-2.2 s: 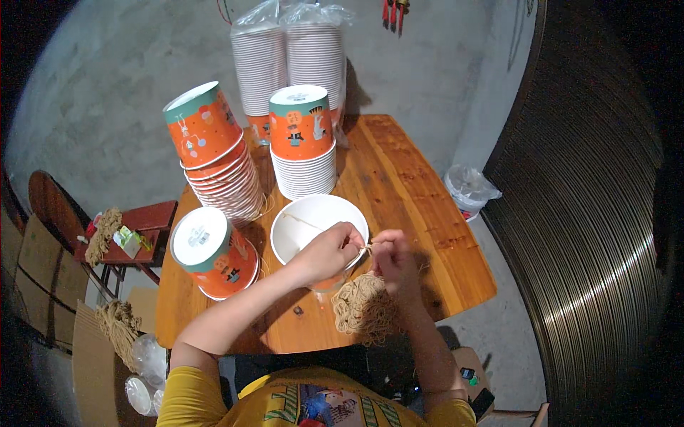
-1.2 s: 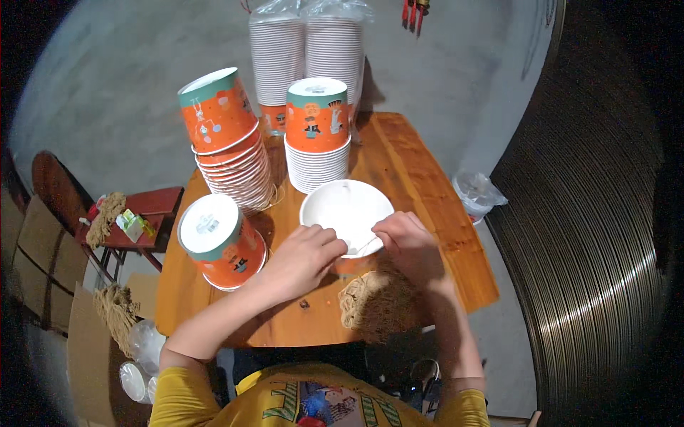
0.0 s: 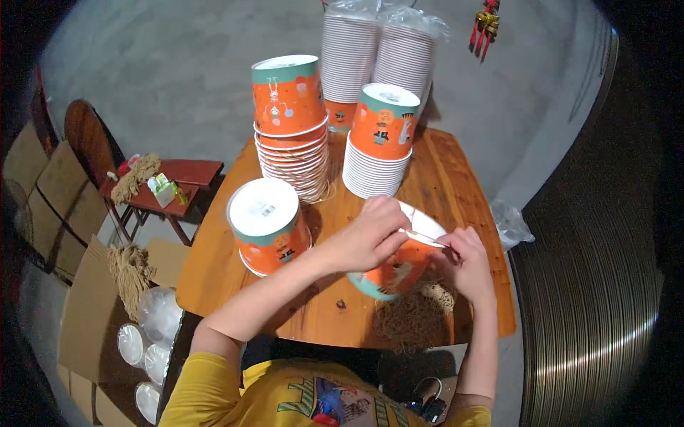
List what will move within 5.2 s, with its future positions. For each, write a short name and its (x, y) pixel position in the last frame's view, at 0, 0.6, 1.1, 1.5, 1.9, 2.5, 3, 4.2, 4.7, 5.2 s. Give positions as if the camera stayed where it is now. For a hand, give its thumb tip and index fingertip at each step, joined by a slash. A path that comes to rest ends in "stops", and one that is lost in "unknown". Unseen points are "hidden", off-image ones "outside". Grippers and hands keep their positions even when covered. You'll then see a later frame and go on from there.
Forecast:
orange and teal paper bucket: (398, 254) (265, 201) (275, 203) (274, 209) stops
orange and teal paper bucket: (385, 121) (385, 121) (385, 121) (385, 122) (392, 106) (414, 176) (380, 224) stops
piece of tan twine: hidden hidden hidden hidden hidden hidden hidden (443, 250) (423, 269) (410, 265)
left hand: (403, 239)/(406, 232) (220, 199)/(222, 165) (241, 188)/(231, 171) (262, 209)/(257, 190) (340, 235)/(343, 218) (384, 158)/(392, 150) (382, 248)/(385, 240) (426, 254)/(424, 255) (411, 275)/(409, 274) (396, 279)/(408, 267)
right hand: (437, 251)/(442, 244) (318, 213)/(317, 227) (369, 167)/(378, 155) (401, 110)/(407, 105) (420, 86)/(423, 87) (459, 233)/(459, 225) (429, 278)/(435, 275) (453, 232)/(443, 235) (440, 254)/(436, 251) (412, 272)/(409, 265)

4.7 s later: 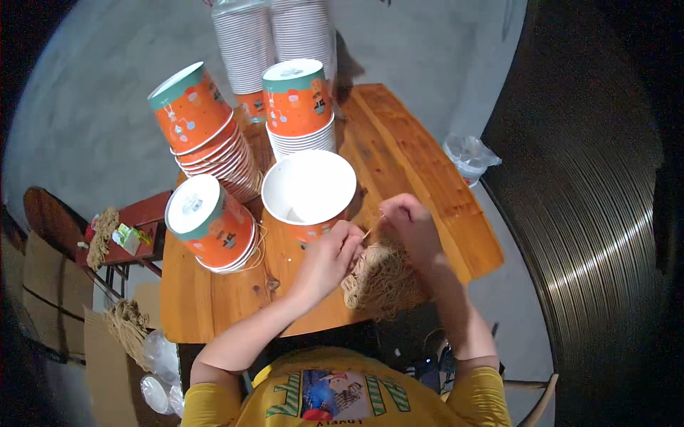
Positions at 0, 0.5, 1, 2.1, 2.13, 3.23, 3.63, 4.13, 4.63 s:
orange and teal paper bucket: (309, 194) (309, 194) (309, 189) (310, 188) (309, 188) (306, 197) (305, 203) (313, 201) (322, 205)
piece of tan twine: (371, 230) (355, 230) (351, 225) (340, 211) (340, 210) (333, 198) (335, 206) (347, 205) (361, 208)
left hand: (359, 240)/(357, 240) (345, 249)/(351, 233) (330, 231)/(332, 218) (333, 215)/(334, 199) (331, 212)/(333, 198) (332, 210)/(333, 192) (338, 218)/(338, 209) (345, 211)/(349, 209) (359, 221)/(358, 222)
right hand: (386, 208)/(382, 206) (360, 236)/(356, 230) (352, 229)/(355, 231) (345, 212)/(351, 212) (345, 212)/(351, 212) (337, 203)/(333, 207) (341, 210)/(338, 213) (356, 210)/(354, 205) (365, 199)/(365, 196)

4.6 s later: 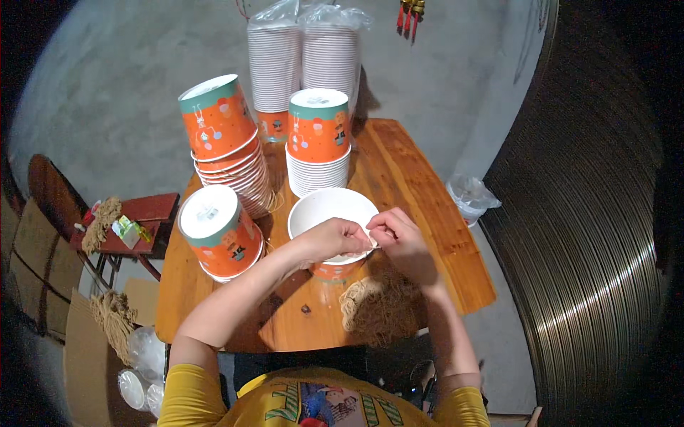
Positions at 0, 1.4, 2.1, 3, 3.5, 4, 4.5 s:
piece of tan twine: (371, 238) (359, 248) (364, 240) stops
left hand: (367, 249)/(366, 251) (364, 245)/(367, 238) (363, 247)/(366, 231) (361, 241)/(357, 241) (359, 242)/(356, 242) (362, 243)/(364, 231) (361, 241)/(359, 236)
right hand: (376, 230)/(375, 227) (367, 256)/(365, 250) (371, 244)/(376, 245) stops

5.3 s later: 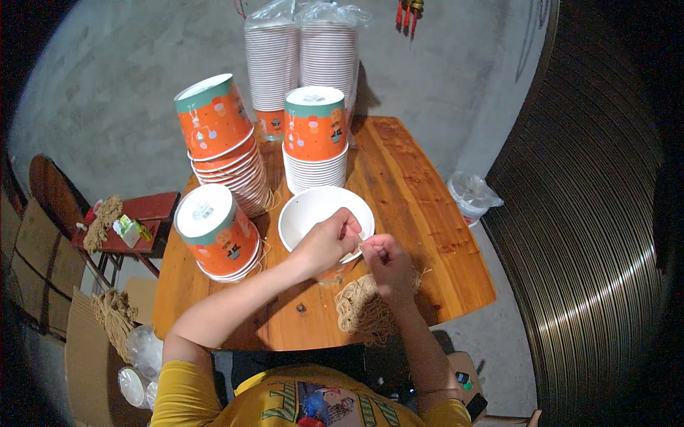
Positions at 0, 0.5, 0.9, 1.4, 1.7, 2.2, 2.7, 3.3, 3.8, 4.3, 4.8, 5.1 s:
orange and teal paper bucket: (326, 228) (325, 227) (327, 228) (328, 229) (328, 229) (330, 229) (330, 227) (332, 226) (330, 225) (340, 227) (338, 223) (335, 223)
piece of tan twine: (360, 242) (358, 241) (356, 237) (357, 241) (356, 235) (365, 245) (367, 250) (365, 256) (366, 244) (334, 237) (334, 236) (335, 230)
left hand: (355, 242)/(352, 233) (352, 238)/(351, 226) (354, 240)/(349, 224) (351, 244)/(350, 224) (353, 244)/(351, 228) (360, 247)/(362, 233) (357, 244)/(357, 233) (360, 247)/(361, 236) (344, 261)/(340, 249) (334, 246)/(325, 242) (322, 251)/(319, 244) (315, 258)/(319, 247)
right hand: (365, 246)/(367, 248) (367, 246)/(368, 246) (366, 244)/(369, 240) (367, 250)/(366, 241) (368, 244)/(367, 242) (371, 243)/(368, 244) (375, 250)/(373, 253) (370, 256)/(374, 252) (382, 241)/(385, 238) (345, 232)/(344, 230) (347, 217)/(349, 218) (344, 218)/(348, 220)

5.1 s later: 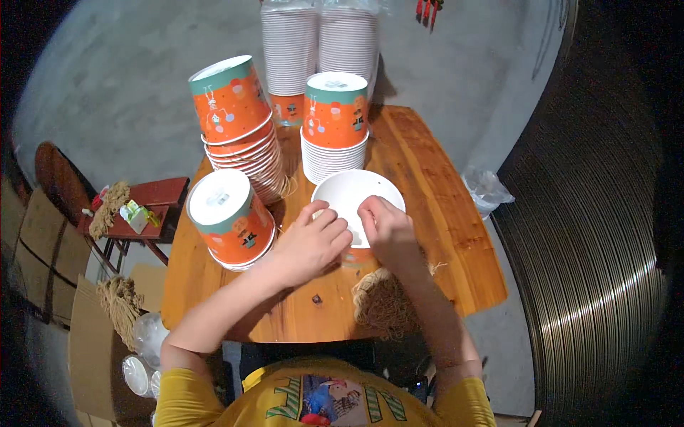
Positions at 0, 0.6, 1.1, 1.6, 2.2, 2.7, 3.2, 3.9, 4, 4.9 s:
orange and teal paper bucket: (357, 213) (354, 223) (358, 220) (356, 216) (361, 217) (346, 214) (342, 214) stops
piece of tan twine: (356, 221) (374, 200) (418, 187) (408, 220) (409, 234) (391, 226) (381, 227) (379, 225) (378, 224) (370, 215)
left hand: (336, 249)/(340, 238) (305, 219)/(310, 212) (330, 214)/(338, 200) (393, 251)/(392, 251) (409, 237)/(407, 230) (358, 248)/(366, 230) (341, 251)/(366, 228) (360, 234)/(360, 232) (361, 233)/(360, 233) (363, 228)/(365, 213)
right hand: (367, 209)/(370, 211) (427, 193)/(418, 193) (462, 176)/(452, 168) (432, 211)/(422, 207) (416, 246)/(408, 237) (402, 244)/(408, 243) (375, 245)/(381, 244) (373, 240)/(380, 241) (373, 239)/(380, 240) (369, 225)/(367, 228)

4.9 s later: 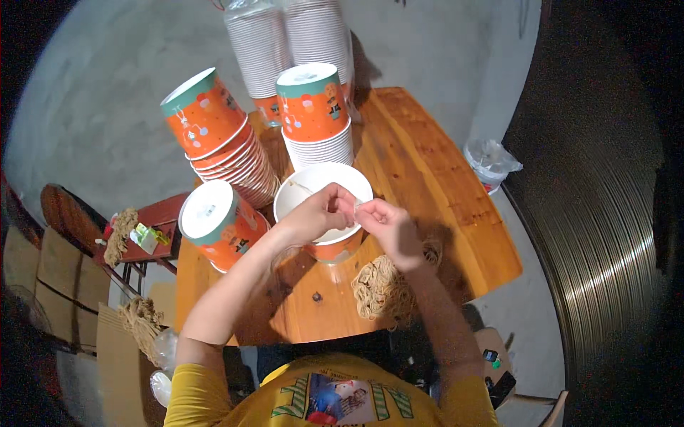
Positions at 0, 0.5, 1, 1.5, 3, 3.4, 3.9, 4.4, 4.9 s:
piece of tan twine: (357, 205) (360, 207) (373, 209) (379, 211) (366, 222) (359, 214) (365, 222) stops
left hand: (351, 219)/(352, 204) (361, 223)/(361, 210) (367, 217)/(369, 218) (377, 221)/(377, 223) (363, 224)/(362, 214) (360, 210)/(364, 207) (364, 224)/(362, 221) (362, 223)/(361, 219) (365, 225)/(363, 207)
right hand: (358, 215)/(357, 219) (363, 213)/(361, 216) (381, 209)/(381, 206) (385, 202)/(384, 198) (371, 228)/(377, 224) (372, 225)/(380, 226) (369, 224)/(378, 224) (371, 226)/(379, 226) (375, 225)/(382, 225)

